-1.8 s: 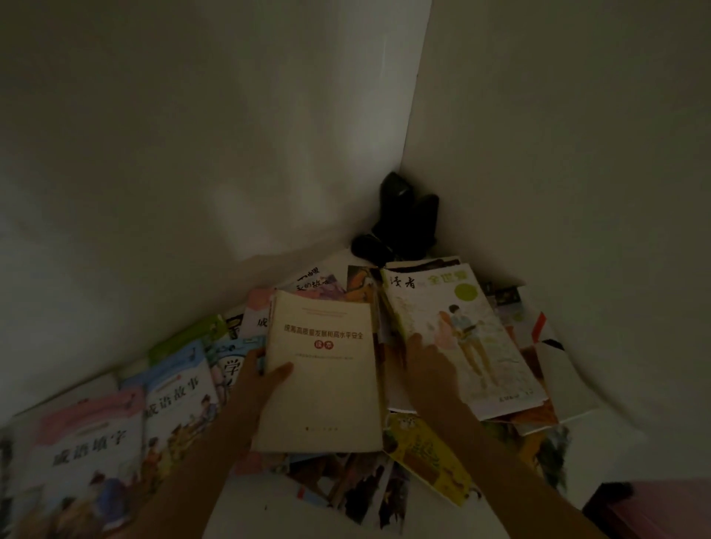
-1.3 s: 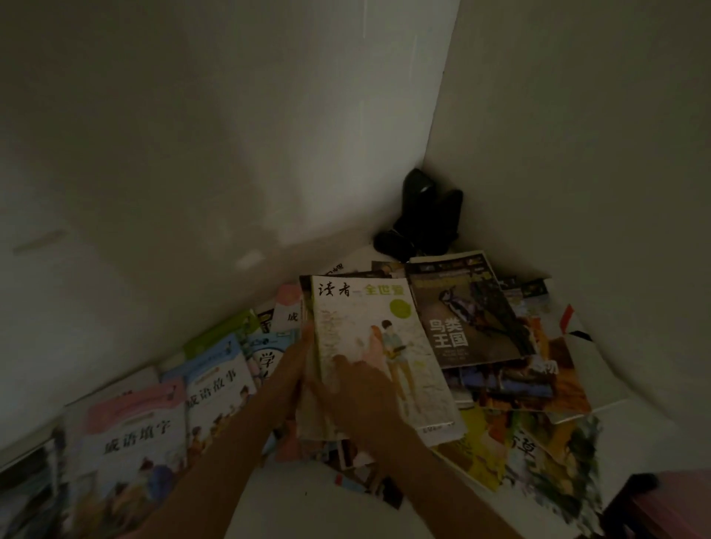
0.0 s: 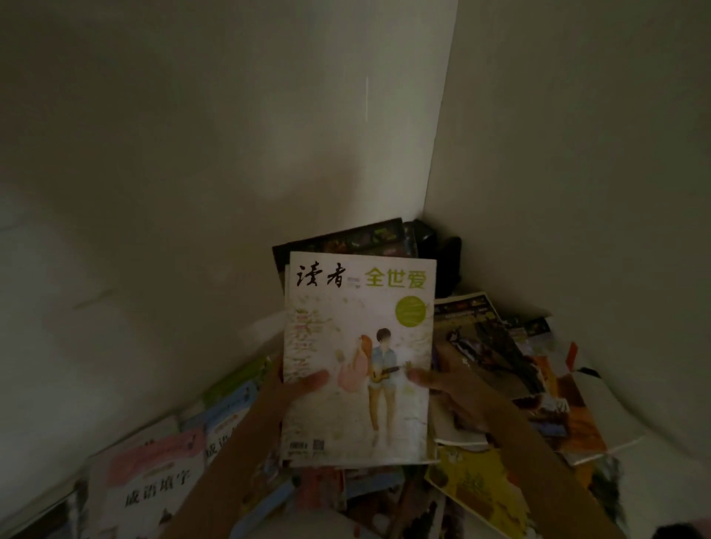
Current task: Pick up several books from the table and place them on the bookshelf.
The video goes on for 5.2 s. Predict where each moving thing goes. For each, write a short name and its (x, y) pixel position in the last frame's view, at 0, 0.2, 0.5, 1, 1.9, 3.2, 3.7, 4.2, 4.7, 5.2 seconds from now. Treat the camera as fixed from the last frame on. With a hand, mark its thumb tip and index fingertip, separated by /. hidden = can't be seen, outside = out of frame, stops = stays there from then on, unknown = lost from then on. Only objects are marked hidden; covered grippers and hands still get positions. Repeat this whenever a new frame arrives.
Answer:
white Reader magazine with couple on cover: (358, 358) (374, 340) (378, 386) (360, 380) hidden hidden hidden hidden hidden hidden
left hand: (331, 374)/(320, 347) (342, 359)/(316, 321) (338, 393)/(319, 362) (318, 369)/(298, 347) unknown
right hand: (406, 375)/(403, 343) (402, 368)/(401, 336) (378, 442)/(382, 393) (378, 387)/(388, 362) unknown

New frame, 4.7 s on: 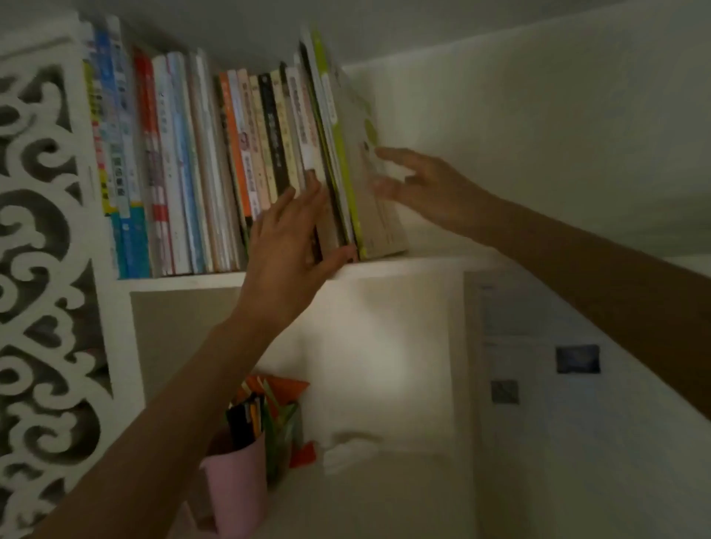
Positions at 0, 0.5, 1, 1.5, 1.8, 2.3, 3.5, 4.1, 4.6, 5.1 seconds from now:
left hand: (359, 244)/(328, 185) outside outside outside outside outside outside outside outside outside
right hand: (368, 181)/(370, 148) outside unknown

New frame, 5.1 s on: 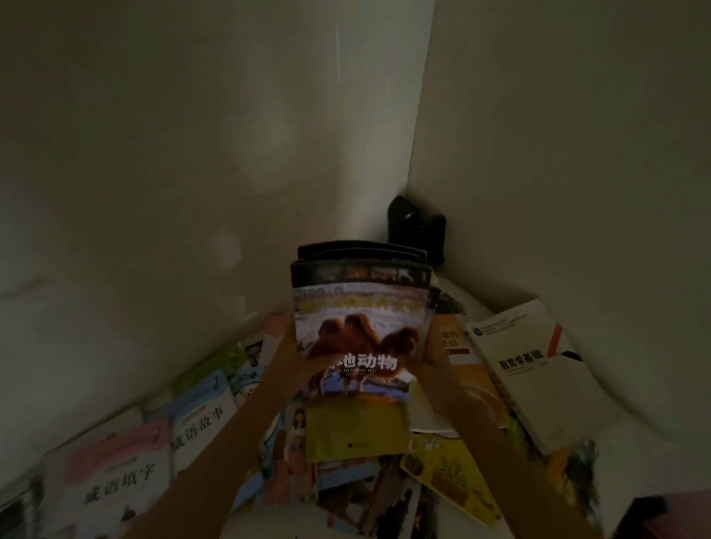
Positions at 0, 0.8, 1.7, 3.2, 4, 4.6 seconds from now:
land animals book with camel cover: (360, 333) (280, 439) hidden hidden hidden hidden
left hand: (345, 351)/(318, 307) (250, 416)/(247, 397) unknown
right hand: (395, 354)/(405, 317) (329, 409)/(346, 384) unknown

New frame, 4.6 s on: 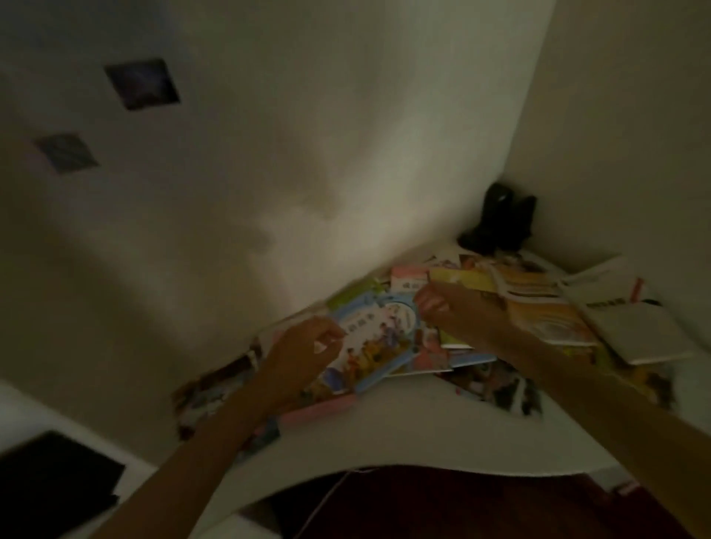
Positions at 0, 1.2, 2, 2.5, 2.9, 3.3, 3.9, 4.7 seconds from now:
mustard yellow history book: (461, 283) (477, 303) hidden hidden hidden hidden hidden hidden
orange and white textbook: (539, 306) (539, 295) (463, 312) (455, 312) (435, 303) (519, 306) (530, 303) hidden
bright yellow children's book: (557, 347) (557, 347) (555, 349) (570, 339) (488, 295) (485, 307) (502, 305) (460, 274)
white textbook with red diagonal stripe: (628, 313) (628, 313) (628, 313) (628, 313) (628, 313) (615, 316) (570, 294) (491, 320)
left hand: (349, 341)/(345, 340) (461, 280)/(462, 289) (433, 303)/(423, 303) (426, 300)/(423, 298) (436, 288)/(436, 298) (471, 304)/(455, 299) (466, 287)/(454, 284) (467, 302)/(451, 288)
right hand: (417, 312)/(414, 308) (507, 305)/(507, 289) (566, 346)/(593, 357) (591, 336)/(601, 333) (499, 297)/(507, 278) (585, 334)/(596, 317) (561, 303)/(569, 295) (464, 330)/(461, 330)

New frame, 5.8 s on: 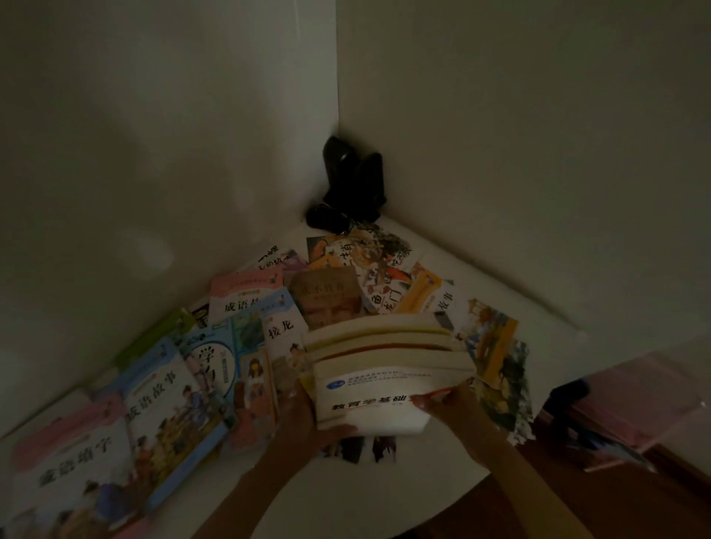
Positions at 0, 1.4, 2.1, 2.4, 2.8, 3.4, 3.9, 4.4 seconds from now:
white textbook with red diagonal stripe: (387, 391) (473, 322) (481, 323) (483, 306) (361, 347) hidden hidden hidden
left hand: (362, 426)/(328, 375) (446, 337)/(427, 335) (458, 339)/(424, 326) (457, 332)/(401, 302) (324, 410)/(234, 364) unknown
right hand: (410, 405)/(419, 366) (473, 314)/(469, 309) (499, 317)/(472, 311) (508, 307)/(468, 277) (372, 335)/(347, 277) unknown

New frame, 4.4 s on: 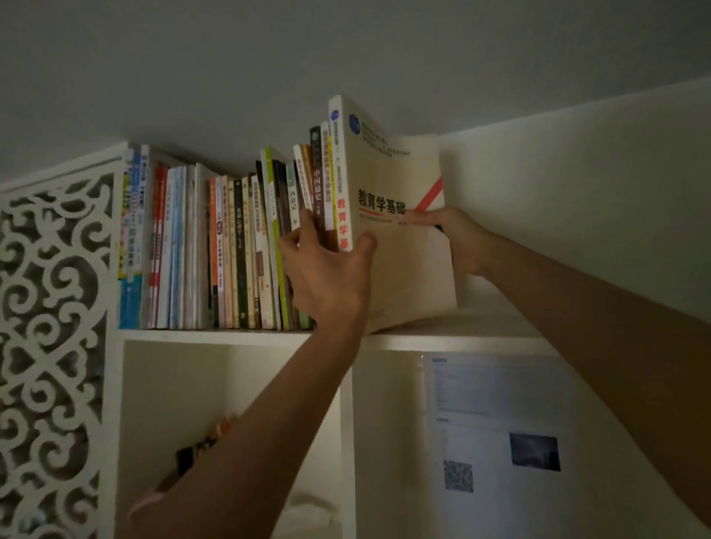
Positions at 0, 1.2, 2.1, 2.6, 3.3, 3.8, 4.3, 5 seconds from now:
mustard yellow history book: (320, 183) (320, 250) (334, 316) hidden hidden hidden hidden hidden
orange and white textbook: (329, 183) (334, 246) (345, 314) hidden hidden hidden hidden hidden
bright yellow children's book: (333, 189) (339, 246) (355, 314) hidden hidden hidden hidden hidden
white textbook with red diagonal stripe: (394, 222) (359, 238) (383, 319) hidden hidden hidden hidden hidden
left hand: (370, 230)/(307, 206) (309, 237)/(308, 197) (448, 507)/(454, 490) outside outside outside outside outside
right hand: (401, 219)/(395, 221) (315, 298)/(343, 216) (577, 450)/(564, 428) unknown

